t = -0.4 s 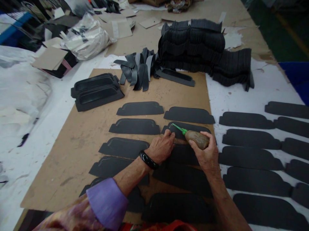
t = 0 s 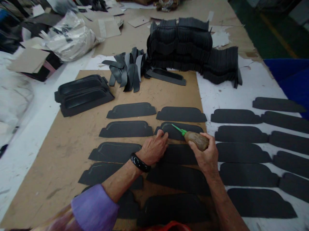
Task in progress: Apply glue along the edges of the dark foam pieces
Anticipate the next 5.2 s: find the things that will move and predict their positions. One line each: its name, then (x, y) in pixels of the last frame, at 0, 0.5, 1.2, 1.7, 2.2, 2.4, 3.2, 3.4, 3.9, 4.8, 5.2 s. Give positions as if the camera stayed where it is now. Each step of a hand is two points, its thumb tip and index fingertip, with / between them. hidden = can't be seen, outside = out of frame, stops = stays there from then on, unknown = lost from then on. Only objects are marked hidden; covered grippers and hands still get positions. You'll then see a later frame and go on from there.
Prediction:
glue squeeze bottle with green nozzle: (195, 139) (209, 143) (220, 147) (225, 150) (228, 153) (229, 155) (229, 159) (230, 159) (225, 151) (228, 151) (227, 155)
crumpled beige rag: hidden hidden hidden hidden hidden hidden hidden hidden hidden (159, 152) (176, 131)
left hand: (166, 144)/(169, 135) (166, 143)/(169, 134) (166, 142)/(169, 135) (167, 142)/(170, 134) (167, 141)/(170, 133) (168, 141)/(171, 134) (168, 141)/(171, 134) (169, 141)/(171, 134) (169, 142)/(171, 134) (168, 140)/(170, 135) (182, 117)/(180, 122)
right hand: (191, 141)/(201, 134) (205, 145)/(214, 139) (216, 148)/(226, 142) (220, 150)/(232, 145) (223, 153)/(236, 149) (223, 154)/(236, 151) (224, 159)/(237, 155) (224, 159)/(237, 155) (229, 153)/(229, 150) (233, 152)/(231, 148) (232, 155)/(231, 150)

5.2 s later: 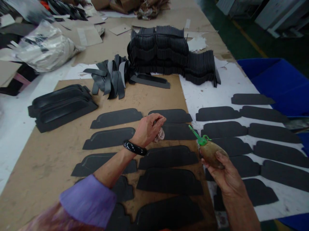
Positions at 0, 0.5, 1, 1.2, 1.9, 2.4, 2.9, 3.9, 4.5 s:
glue squeeze bottle with green nozzle: (211, 152) (215, 158) (205, 134) (204, 126) (192, 109) (177, 115) (171, 113) (171, 111) (178, 110)
crumpled beige rag: (160, 135) (181, 142) (150, 152) (144, 146) (145, 137) hidden hidden hidden hidden
left hand: (164, 120)/(163, 125) (191, 127)/(192, 135) (159, 136)/(162, 133) (152, 130)/(153, 126) (151, 123)/(151, 116) (148, 127)/(153, 118) (148, 127)/(152, 118) (149, 125)/(153, 116) (148, 124)/(154, 115)
right hand: (215, 152)/(214, 147) (222, 158)/(216, 145) (208, 135)/(209, 132) (207, 125)/(207, 122) (194, 108)/(197, 107) (173, 118)/(180, 110) (167, 116)/(174, 108) (168, 113)/(174, 106) (175, 112)/(181, 105)

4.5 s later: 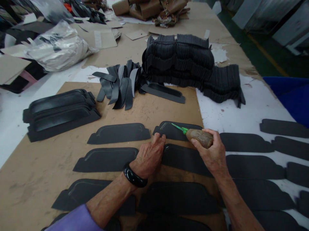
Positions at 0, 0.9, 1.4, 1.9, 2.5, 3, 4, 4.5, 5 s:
glue squeeze bottle with green nozzle: (198, 137) (223, 144) (231, 148) (235, 152) (237, 158) (240, 164) (241, 148) (251, 171) (262, 194)
left hand: (158, 147)/(166, 136) (159, 146)/(165, 135) (159, 146)/(165, 135) (159, 146)/(165, 135) (159, 147)/(166, 136) (160, 145)/(167, 136) (163, 143)/(165, 139) (164, 148)/(164, 146) (163, 144)/(165, 139)
right hand: (194, 139)/(203, 131) (217, 146)/(228, 139) (226, 148)/(237, 142) (228, 153)/(241, 147) (230, 159)/(243, 154) (232, 164)/(246, 159) (243, 148)/(246, 145) (257, 172)/(255, 166) (272, 196)/(264, 185)

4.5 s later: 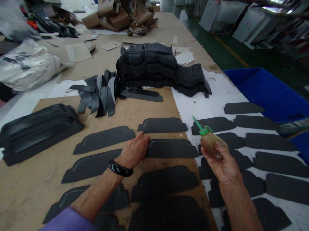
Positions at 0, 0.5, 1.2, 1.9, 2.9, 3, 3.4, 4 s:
glue squeeze bottle with green nozzle: (211, 144) (217, 157) (166, 163) (195, 118) (197, 103) stops
crumpled beige rag: hidden (142, 154) (152, 205) (152, 181) (186, 140) (197, 129) (194, 123) (175, 125)
left hand: (146, 142)/(147, 142) (145, 140)/(147, 136) (167, 178)/(166, 158) (162, 155)/(163, 149) unknown
right hand: (215, 143)/(215, 140) (224, 157)/(222, 152) (169, 172)/(174, 154) (190, 124)/(199, 113) (185, 141)/(182, 134) (194, 131)/(193, 125) (195, 124)/(192, 119) (178, 125)/(173, 123)

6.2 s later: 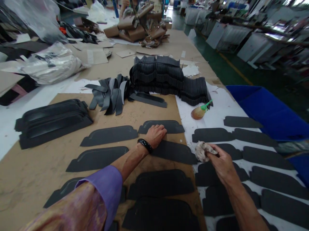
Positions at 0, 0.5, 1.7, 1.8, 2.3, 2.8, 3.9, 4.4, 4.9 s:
crumpled beige rag: (204, 151) (174, 182) (8, 200) outside stops
left hand: (164, 132)/(166, 135) (176, 189)/(178, 177) unknown
right hand: (204, 151)/(202, 146) (172, 206)/(169, 185) outside outside (182, 203)/(180, 194) (180, 197)/(183, 196) (251, 214)/(237, 203) (301, 177)/(281, 162) (283, 187)/(267, 182)

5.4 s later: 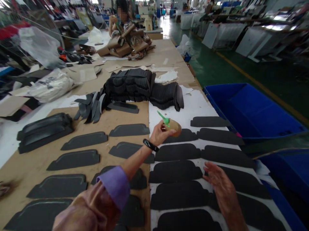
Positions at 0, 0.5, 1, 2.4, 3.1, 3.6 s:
glue squeeze bottle with green nozzle: (173, 128) (199, 195) (204, 222) (189, 149) (181, 145) (181, 145)
left hand: (175, 131)/(172, 123) (205, 216)/(197, 187) outside/(203, 213) (176, 159)/(174, 147) (178, 158)/(171, 145) (178, 158)/(171, 145)
right hand: (210, 172)/(209, 164) (209, 207)/(200, 179) unknown

